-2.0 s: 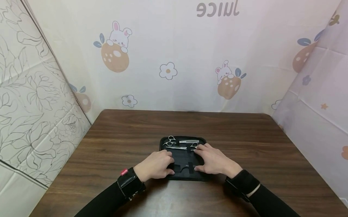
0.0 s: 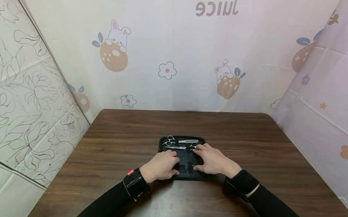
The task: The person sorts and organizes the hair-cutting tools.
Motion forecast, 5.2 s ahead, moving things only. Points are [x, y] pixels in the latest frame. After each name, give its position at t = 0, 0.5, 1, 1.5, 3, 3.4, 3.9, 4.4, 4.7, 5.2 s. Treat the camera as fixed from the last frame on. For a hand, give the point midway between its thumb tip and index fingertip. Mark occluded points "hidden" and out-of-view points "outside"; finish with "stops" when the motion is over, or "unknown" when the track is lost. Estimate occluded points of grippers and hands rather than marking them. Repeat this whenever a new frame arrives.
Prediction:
left hand: [183, 171] [183, 171] [174, 170] [174, 170] [173, 163] [170, 157] [169, 150] [165, 142] stops
right hand: [199, 160] [199, 161] [199, 161] [199, 160] [199, 161] [199, 161] [200, 156] [205, 143] [207, 141] [208, 141]

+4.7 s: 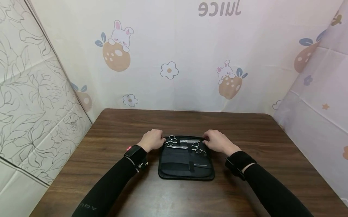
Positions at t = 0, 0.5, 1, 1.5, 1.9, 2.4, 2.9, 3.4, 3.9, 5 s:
black zippered tool case: [186, 158] [186, 158] [186, 158] [186, 158] [186, 157] [186, 154] [185, 149] [185, 145] stops
black comb: [185, 166] [185, 166] [185, 166] [185, 166] [185, 166] [185, 164] [184, 158] [185, 154] [184, 152] [186, 148]
left hand: [168, 141] [169, 140] [168, 141] [169, 141] [170, 139] [170, 135] [170, 129] [170, 127] [170, 126] [170, 131]
right hand: [209, 141] [209, 141] [210, 141] [210, 141] [209, 141] [209, 137] [209, 132] [211, 129] [211, 130] [212, 133]

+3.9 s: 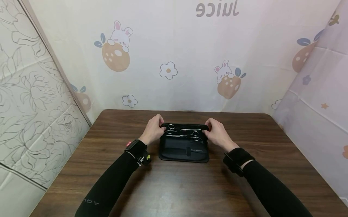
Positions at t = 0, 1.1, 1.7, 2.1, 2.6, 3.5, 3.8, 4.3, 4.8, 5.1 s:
left hand: [169, 126] [169, 130] [174, 138] [175, 140] [177, 143] [179, 146] [179, 146] [184, 146] stops
right hand: [211, 129] [211, 132] [208, 140] [206, 142] [202, 143] [202, 146] [202, 147] [203, 147] [203, 147] [207, 143]

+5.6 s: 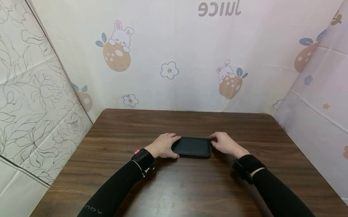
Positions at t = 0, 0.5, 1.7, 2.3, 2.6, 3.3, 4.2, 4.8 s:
right hand: [216, 141] [215, 141] [220, 144] [216, 143] [216, 144] [216, 144] [218, 146] [218, 148]

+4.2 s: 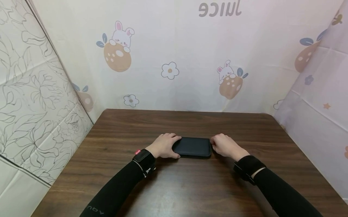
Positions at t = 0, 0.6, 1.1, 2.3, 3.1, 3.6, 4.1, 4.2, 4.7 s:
right hand: [219, 147] [219, 148] [220, 151] [221, 154] [221, 156] [220, 157] stops

